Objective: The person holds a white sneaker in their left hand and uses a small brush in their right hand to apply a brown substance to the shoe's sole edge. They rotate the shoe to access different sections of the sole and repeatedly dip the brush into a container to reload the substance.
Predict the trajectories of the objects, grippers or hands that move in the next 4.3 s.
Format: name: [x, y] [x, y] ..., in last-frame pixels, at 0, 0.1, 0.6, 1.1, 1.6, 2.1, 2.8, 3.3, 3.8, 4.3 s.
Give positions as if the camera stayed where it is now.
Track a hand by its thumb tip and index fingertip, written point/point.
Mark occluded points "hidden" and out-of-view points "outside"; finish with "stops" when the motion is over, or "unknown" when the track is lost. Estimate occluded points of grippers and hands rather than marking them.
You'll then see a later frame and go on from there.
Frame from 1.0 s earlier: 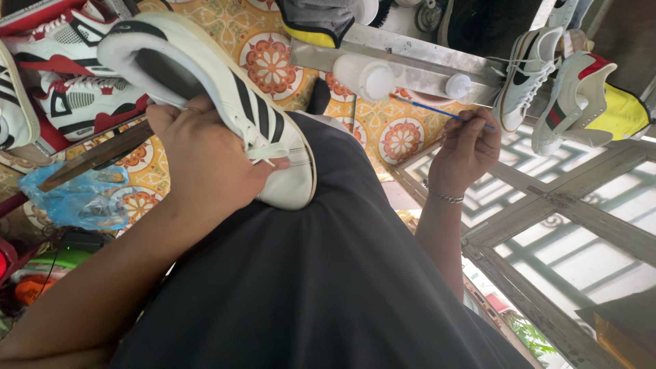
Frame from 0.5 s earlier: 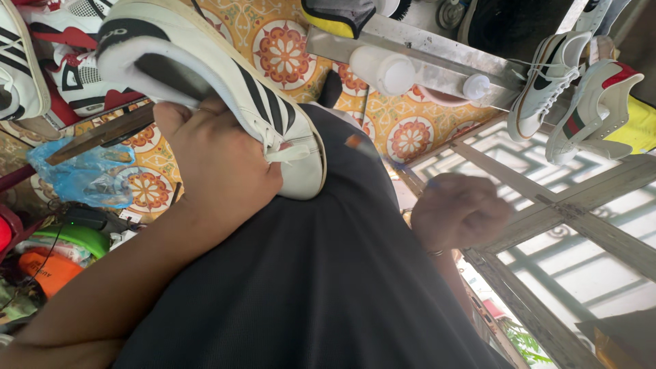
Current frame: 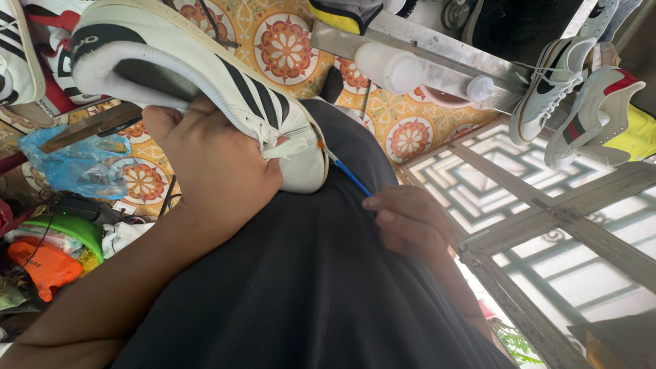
white sneaker with black stripes: [217, 84] [215, 84] [214, 85] [212, 86] [209, 96] [206, 93] stops
small blue-handled brush: [351, 176] [348, 181] [343, 181] [334, 181] [336, 196] [334, 190] [345, 186] stops
left hand: [265, 147]/[259, 143] [263, 147]/[257, 143] [263, 149]/[255, 147] [263, 152]/[253, 150] [275, 142]/[255, 136] [274, 145]/[253, 137] [276, 144]/[251, 143] [279, 144]/[253, 140] [270, 146]/[251, 140] [269, 142]/[252, 141]
right hand: [378, 211]/[387, 214] [370, 225]/[376, 218] [363, 227]/[366, 217] [337, 218]/[340, 209] [344, 249]/[340, 229] [348, 241]/[345, 223] [365, 221]/[369, 221] [372, 220]/[380, 221] [372, 202]/[371, 205] [368, 211]/[372, 209]

